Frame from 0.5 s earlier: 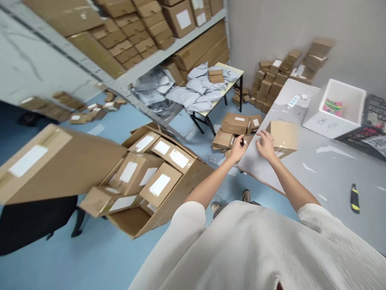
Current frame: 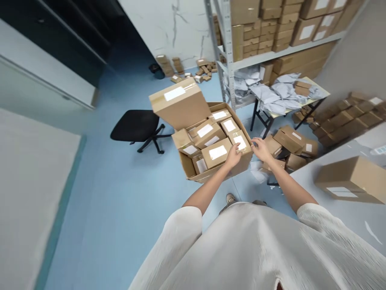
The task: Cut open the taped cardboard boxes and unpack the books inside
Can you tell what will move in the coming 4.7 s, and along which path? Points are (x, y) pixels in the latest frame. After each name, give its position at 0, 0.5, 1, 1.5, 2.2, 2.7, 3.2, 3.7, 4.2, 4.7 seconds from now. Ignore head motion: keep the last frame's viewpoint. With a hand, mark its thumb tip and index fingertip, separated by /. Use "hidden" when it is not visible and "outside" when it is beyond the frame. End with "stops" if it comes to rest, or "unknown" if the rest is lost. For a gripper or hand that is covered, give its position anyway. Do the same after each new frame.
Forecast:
oblong taped cardboard box with two white labels: (207, 134) (207, 134) (205, 133) (208, 133) (208, 126) (238, 133) (287, 157) (322, 178) (342, 182) (345, 187)
left hand: (241, 152)/(241, 143) (207, 153)/(205, 146) (202, 149)/(200, 144) (206, 146)/(202, 143) (206, 142)/(202, 133) (227, 150)/(227, 139) (270, 166)/(274, 155) (303, 185)/(303, 176) (317, 185)/(321, 181) (289, 167)/(294, 161)
right hand: (252, 146)/(249, 142) (218, 145)/(214, 143) (217, 137)/(215, 132) (223, 136)/(220, 133) (225, 125)/(226, 126) (254, 138)/(255, 139) (303, 169)/(302, 170) (334, 190)/(332, 191) (347, 200)/(346, 199) (311, 173)/(311, 169)

